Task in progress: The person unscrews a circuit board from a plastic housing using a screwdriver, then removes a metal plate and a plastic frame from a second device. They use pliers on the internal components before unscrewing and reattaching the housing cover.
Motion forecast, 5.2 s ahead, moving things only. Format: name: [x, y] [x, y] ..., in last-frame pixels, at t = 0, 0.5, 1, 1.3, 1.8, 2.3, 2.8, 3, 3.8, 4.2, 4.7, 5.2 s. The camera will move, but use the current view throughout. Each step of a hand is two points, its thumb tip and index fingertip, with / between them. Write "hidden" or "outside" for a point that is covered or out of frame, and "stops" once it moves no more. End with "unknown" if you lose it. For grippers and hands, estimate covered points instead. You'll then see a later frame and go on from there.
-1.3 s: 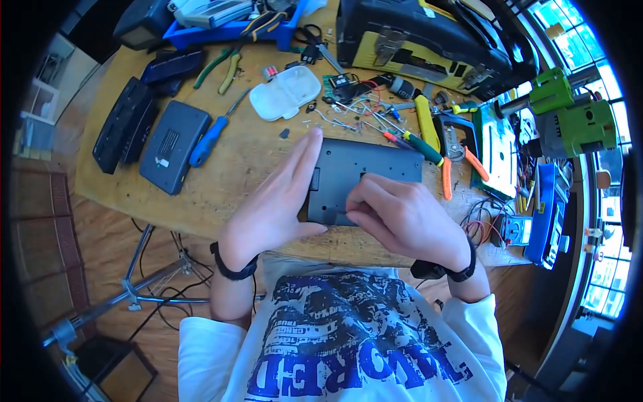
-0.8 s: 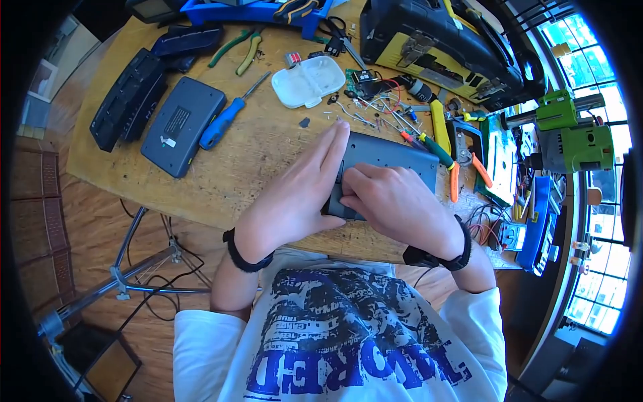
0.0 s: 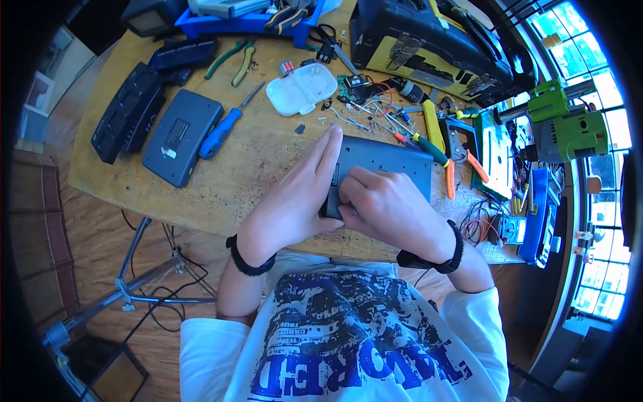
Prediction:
dark grey plastic device housing with square cutout: [380, 178] [380, 178] [380, 178] [380, 178] [382, 184] [387, 197] [373, 201] [363, 201] [289, 187] [352, 214] [365, 207] [375, 209]
left hand: [334, 219]/[335, 127] [340, 223]/[341, 126] [336, 227]/[350, 129] [337, 228]/[358, 130] [343, 223]/[360, 130] [339, 240]/[376, 166] [348, 232]/[303, 157] [330, 233]/[296, 169] [259, 256]/[194, 205] [325, 257]/[315, 206] [332, 243]/[341, 190] [336, 243]/[344, 203]
right hand: [347, 207]/[355, 198] [458, 189]/[468, 189] [462, 194]/[466, 194] [470, 185]/[473, 184] [433, 198]/[445, 169] [422, 208]/[431, 166] [417, 216]/[429, 171] [409, 216]/[421, 165] [356, 236]/[385, 133] [391, 216]/[407, 167] [398, 210]/[420, 165] [410, 201]/[436, 176]

